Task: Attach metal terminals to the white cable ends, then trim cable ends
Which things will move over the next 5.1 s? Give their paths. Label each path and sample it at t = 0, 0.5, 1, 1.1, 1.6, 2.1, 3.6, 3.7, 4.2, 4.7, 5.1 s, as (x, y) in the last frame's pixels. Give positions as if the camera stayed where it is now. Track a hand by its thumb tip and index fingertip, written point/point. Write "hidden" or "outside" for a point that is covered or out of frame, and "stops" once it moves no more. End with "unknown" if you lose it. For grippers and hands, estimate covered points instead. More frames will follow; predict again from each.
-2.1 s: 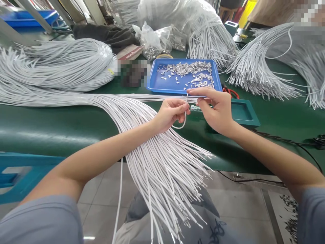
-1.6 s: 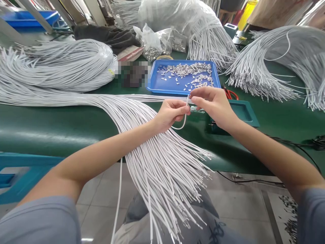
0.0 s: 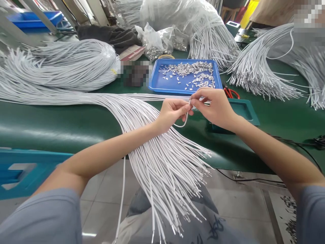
white cable: (186, 121) (201, 99) (187, 103) (187, 104) (187, 108) (191, 80) (186, 124) (186, 124) (186, 125) (187, 125) (183, 124)
left hand: (197, 107)/(192, 113) (195, 95)/(195, 92) (213, 89)/(204, 95) (215, 88)/(204, 94) (204, 94)/(203, 101) (186, 85)/(195, 89) (194, 112)/(192, 105) (194, 112)/(192, 105) (192, 113)/(192, 106) (193, 112)/(193, 106) (189, 109)/(188, 101)
right hand: (192, 103)/(192, 107) (201, 94)/(205, 103) (207, 86)/(202, 78) (204, 88)/(198, 83) (207, 88)/(204, 93) (195, 84)/(199, 91) (203, 112)/(207, 114) (203, 113)/(207, 114) (203, 112)/(207, 110) (202, 106)/(206, 111) (211, 99)/(204, 101)

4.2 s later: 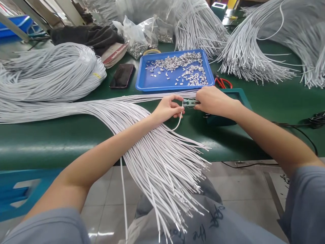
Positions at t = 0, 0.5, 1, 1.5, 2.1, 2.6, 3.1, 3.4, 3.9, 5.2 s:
white cable: (179, 121) (181, 121) (176, 121) (165, 108) (158, 94) hidden hidden hidden hidden hidden
left hand: (185, 108)/(183, 102) (186, 108)/(184, 101) (180, 105)/(178, 97) (181, 108)/(181, 110) (155, 90)/(156, 92) (187, 120)/(183, 127) (181, 105)/(178, 112) (182, 105)/(180, 112) (183, 104)/(181, 107) (186, 106)/(181, 108)
right hand: (195, 106)/(199, 103) (193, 100)/(198, 104) (202, 92)/(195, 94) (178, 137)/(176, 141) (174, 133)/(172, 137) (180, 100)/(172, 103) (174, 103)/(174, 104) (174, 102)/(179, 103) (181, 98)/(178, 91) (189, 99)/(177, 92)

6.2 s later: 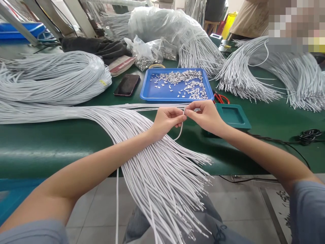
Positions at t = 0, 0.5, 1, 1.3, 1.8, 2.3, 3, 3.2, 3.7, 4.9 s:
white cable: (181, 131) (179, 131) (180, 131) (180, 131) (180, 132) (180, 133) (180, 132) (179, 134) (194, 107) hidden
left hand: (193, 120)/(185, 119) (189, 113)/(185, 118) (190, 115)/(186, 120) (189, 114)/(185, 119) (190, 117)/(186, 121) (190, 118)/(185, 122) (190, 119)/(186, 119) (191, 118)/(186, 124) (189, 102)/(194, 108) unknown
right hand: (185, 112)/(184, 116) (189, 110)/(182, 104) (189, 112)/(179, 108) (189, 110)/(183, 110) (186, 110)/(188, 114) (184, 113)/(185, 117) (185, 114)/(185, 117) (187, 113)/(188, 118) (193, 109)/(198, 119) unknown

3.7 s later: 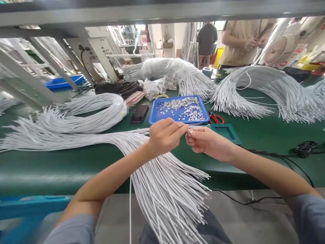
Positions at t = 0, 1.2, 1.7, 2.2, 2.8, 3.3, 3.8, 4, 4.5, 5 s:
white cable: (188, 131) hidden hidden (184, 144) (184, 150) (184, 150) (184, 150) (184, 150) (181, 149) (177, 139)

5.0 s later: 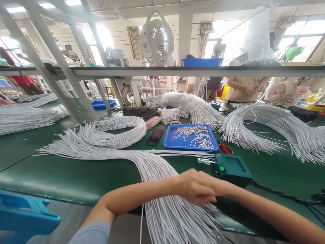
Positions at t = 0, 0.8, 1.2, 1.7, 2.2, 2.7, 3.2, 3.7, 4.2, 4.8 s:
white cable: (190, 163) (184, 149) hidden hidden hidden hidden hidden hidden hidden hidden
white cable: hidden hidden (193, 175) (188, 171) (195, 176) (197, 179) stops
left hand: (213, 200)/(211, 199) (184, 148)/(184, 151) (205, 176)/(200, 180) (192, 151)/(192, 156) (205, 167)/(201, 168) (207, 177)/(199, 173) (210, 177)/(198, 172) (208, 170)/(202, 170) stops
right hand: (193, 189)/(188, 190) (187, 177)/(180, 179) (187, 176)/(190, 180) (198, 166)/(194, 163) (202, 166)/(201, 156) (203, 166)/(201, 155) (199, 166)/(201, 159) (201, 165)/(207, 164) (201, 163)/(208, 162) (202, 164)/(204, 163)

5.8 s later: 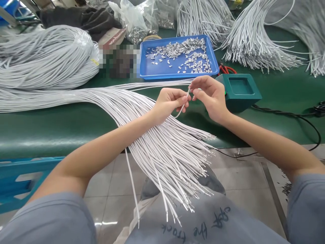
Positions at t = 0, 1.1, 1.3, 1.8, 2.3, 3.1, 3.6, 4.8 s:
left hand: (196, 96)/(188, 102) (198, 102)/(192, 104) (196, 98)/(192, 103) (196, 95)/(191, 102) (196, 97)/(190, 103) (197, 99)/(190, 104) (200, 105)/(192, 105) (199, 103)/(189, 103)
right hand: (190, 89)/(190, 88) (189, 93)/(196, 90) (193, 91)/(195, 87) (197, 95)/(193, 84) (193, 90)/(192, 80) (186, 96)/(190, 84) (188, 96)/(191, 88) (187, 98)/(188, 84)

